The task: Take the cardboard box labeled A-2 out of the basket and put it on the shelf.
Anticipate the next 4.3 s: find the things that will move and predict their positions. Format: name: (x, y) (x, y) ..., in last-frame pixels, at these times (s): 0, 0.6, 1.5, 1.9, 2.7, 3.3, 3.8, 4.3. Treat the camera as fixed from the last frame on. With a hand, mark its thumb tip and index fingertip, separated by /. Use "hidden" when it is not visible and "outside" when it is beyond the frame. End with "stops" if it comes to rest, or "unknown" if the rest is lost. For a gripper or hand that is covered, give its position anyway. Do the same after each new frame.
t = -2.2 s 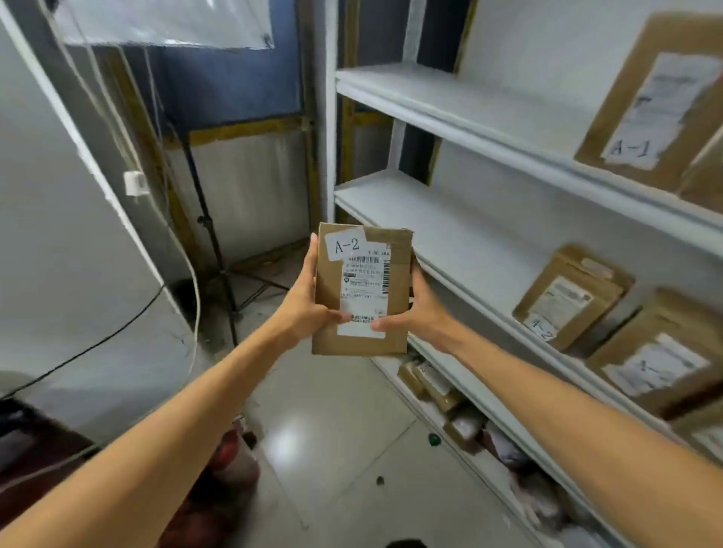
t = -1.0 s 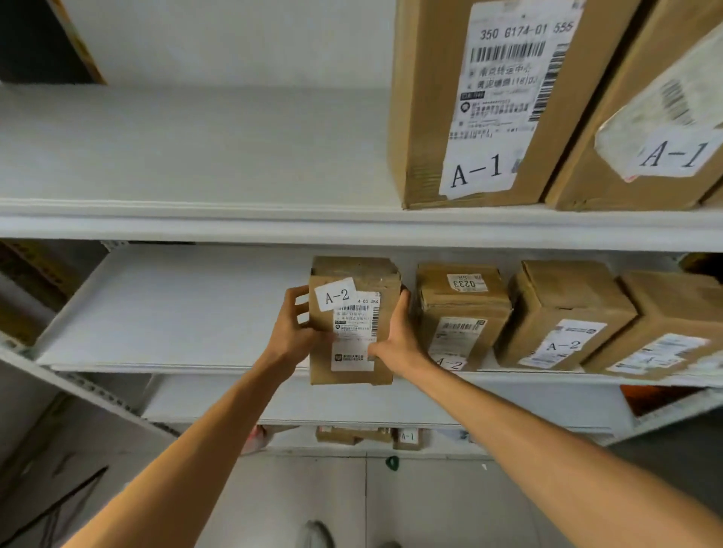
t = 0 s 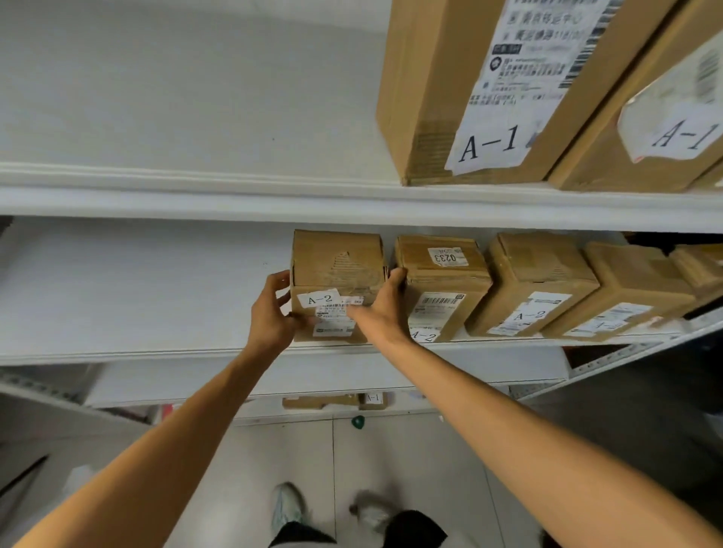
left hand: (314, 317)/(295, 277) (290, 384)/(262, 367) outside unknown
right hand: (350, 311)/(396, 265) (344, 365)/(321, 328) unknown

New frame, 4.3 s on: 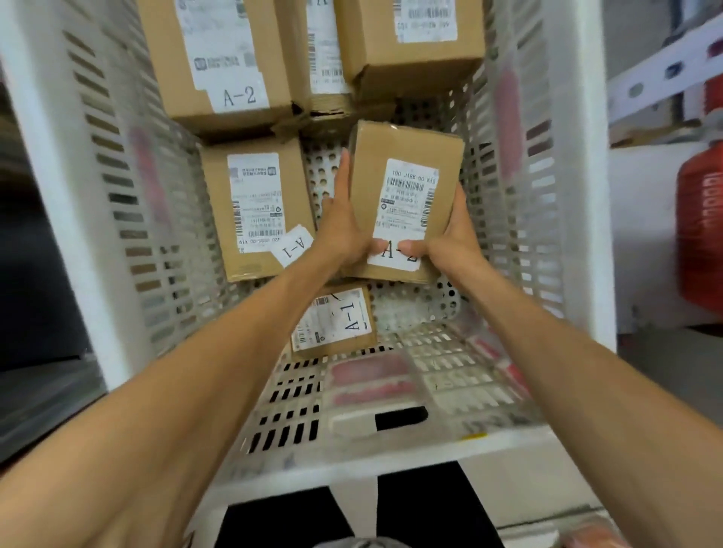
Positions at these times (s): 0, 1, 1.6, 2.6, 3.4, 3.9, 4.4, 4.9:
cardboard box with A-2 on shipping label: (403, 201) outside hidden hidden outside outside outside outside
right hand: (398, 251)/(438, 182) outside unknown

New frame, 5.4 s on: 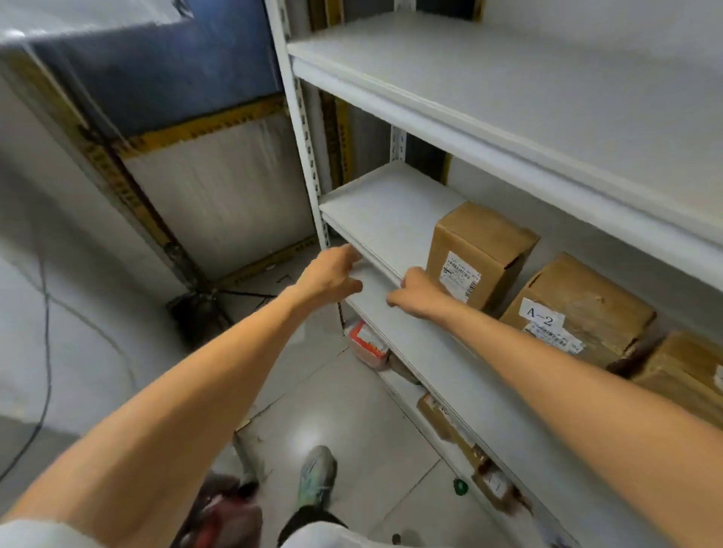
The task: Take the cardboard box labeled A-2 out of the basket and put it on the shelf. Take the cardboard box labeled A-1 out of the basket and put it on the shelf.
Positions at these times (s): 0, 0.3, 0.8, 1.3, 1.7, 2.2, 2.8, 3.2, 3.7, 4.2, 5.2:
left hand: (359, 286)/(358, 258) (220, 379)/(203, 346) unknown
right hand: (391, 301)/(403, 297) (250, 360)/(250, 329) outside unknown

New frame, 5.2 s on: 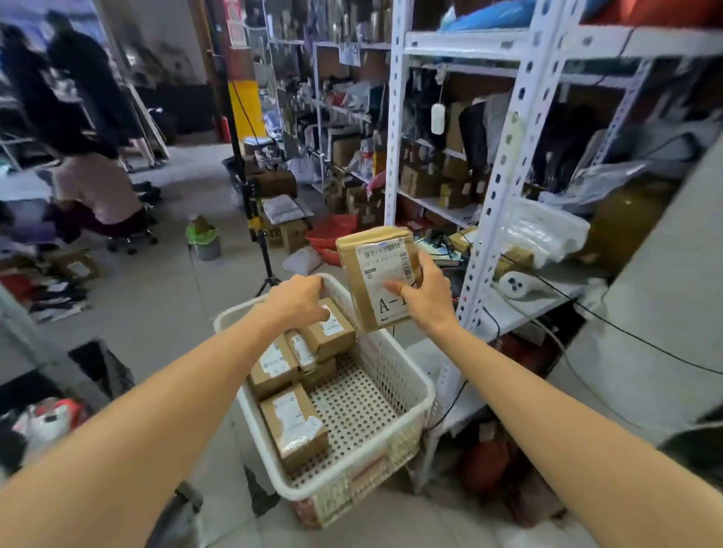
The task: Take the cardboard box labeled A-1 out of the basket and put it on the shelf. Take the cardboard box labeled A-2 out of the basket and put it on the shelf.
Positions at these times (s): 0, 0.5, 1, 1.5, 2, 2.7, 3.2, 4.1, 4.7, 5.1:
small A-1 cardboard box: (380, 278) (710, 369) hidden hidden hidden hidden hidden hidden hidden hidden
left hand: (325, 311)/(321, 293) (582, 394)/(561, 362) outside unknown
right hand: (384, 281)/(399, 258) (718, 378)/outside unknown

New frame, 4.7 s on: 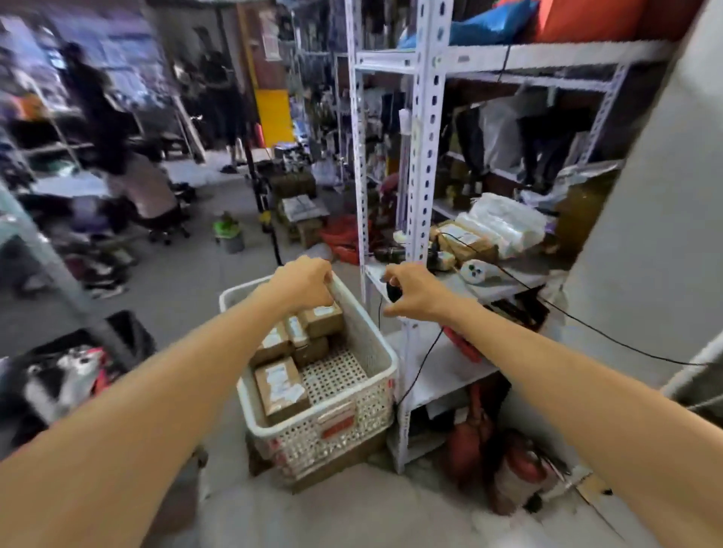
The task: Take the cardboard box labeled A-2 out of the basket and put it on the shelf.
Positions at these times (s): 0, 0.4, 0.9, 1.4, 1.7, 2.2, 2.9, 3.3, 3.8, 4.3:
taped cardboard box with A-2 tag at bottom: (269, 341) (269, 341) (269, 341) (269, 341) (268, 337) (275, 352) (274, 303) (258, 247) (266, 229) (328, 235)
left hand: (330, 297)/(330, 281) (251, 307)/(245, 293) (228, 292)/(225, 283) (229, 305)/(229, 300) (250, 321)/(244, 313) (265, 334)/(240, 332) (266, 293)/(235, 275) (247, 247)/(218, 217) (244, 234)/(209, 189) (306, 254)/(271, 186)
right hand: (379, 313)/(386, 281) (308, 309)/(307, 285) (271, 294)/(272, 278) (260, 312)/(263, 297) (269, 326)/(278, 307) (274, 338)/(283, 325) (271, 292)/(275, 271) (260, 244)/(261, 216) (254, 234)/(282, 184) (320, 254)/(357, 191)

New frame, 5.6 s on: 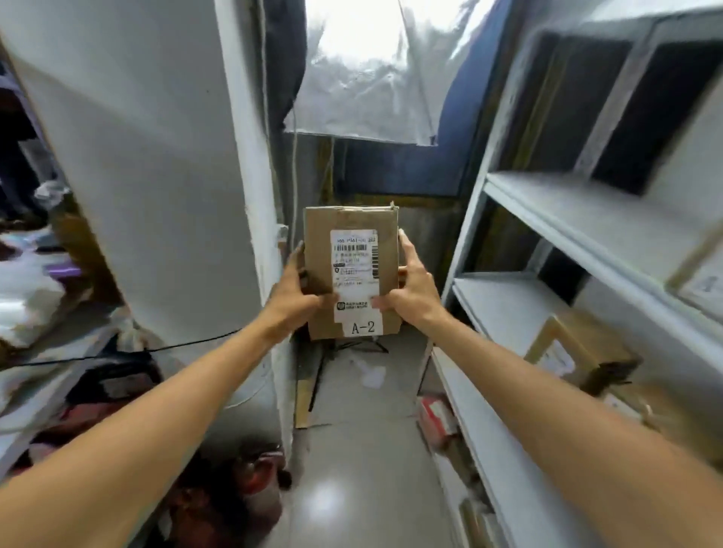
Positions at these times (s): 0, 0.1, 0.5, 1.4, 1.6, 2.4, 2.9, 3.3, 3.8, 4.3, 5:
taped cardboard box with A-2 tag at bottom: (351, 272) (382, 273) (442, 296) (500, 299) (509, 299) (539, 321) (534, 320) (534, 320) (534, 320) hidden hidden
left hand: (338, 299)/(309, 245) (372, 297)/(342, 241) (423, 302)/(416, 270) (487, 291)/(486, 272) (494, 291)/(494, 274) (513, 310)/(521, 291) (500, 306)/(508, 289) (445, 310)/(454, 298) (302, 324)/(299, 310) outside unknown
right hand: (369, 303)/(401, 230) (396, 303)/(433, 237) (445, 318)/(487, 284) (497, 313)/(537, 302) (497, 311)/(546, 302) (508, 329)/(550, 334) (511, 335)/(519, 334) (471, 315)/(481, 308) (331, 314)/(328, 296) (108, 500)/(88, 469) outside

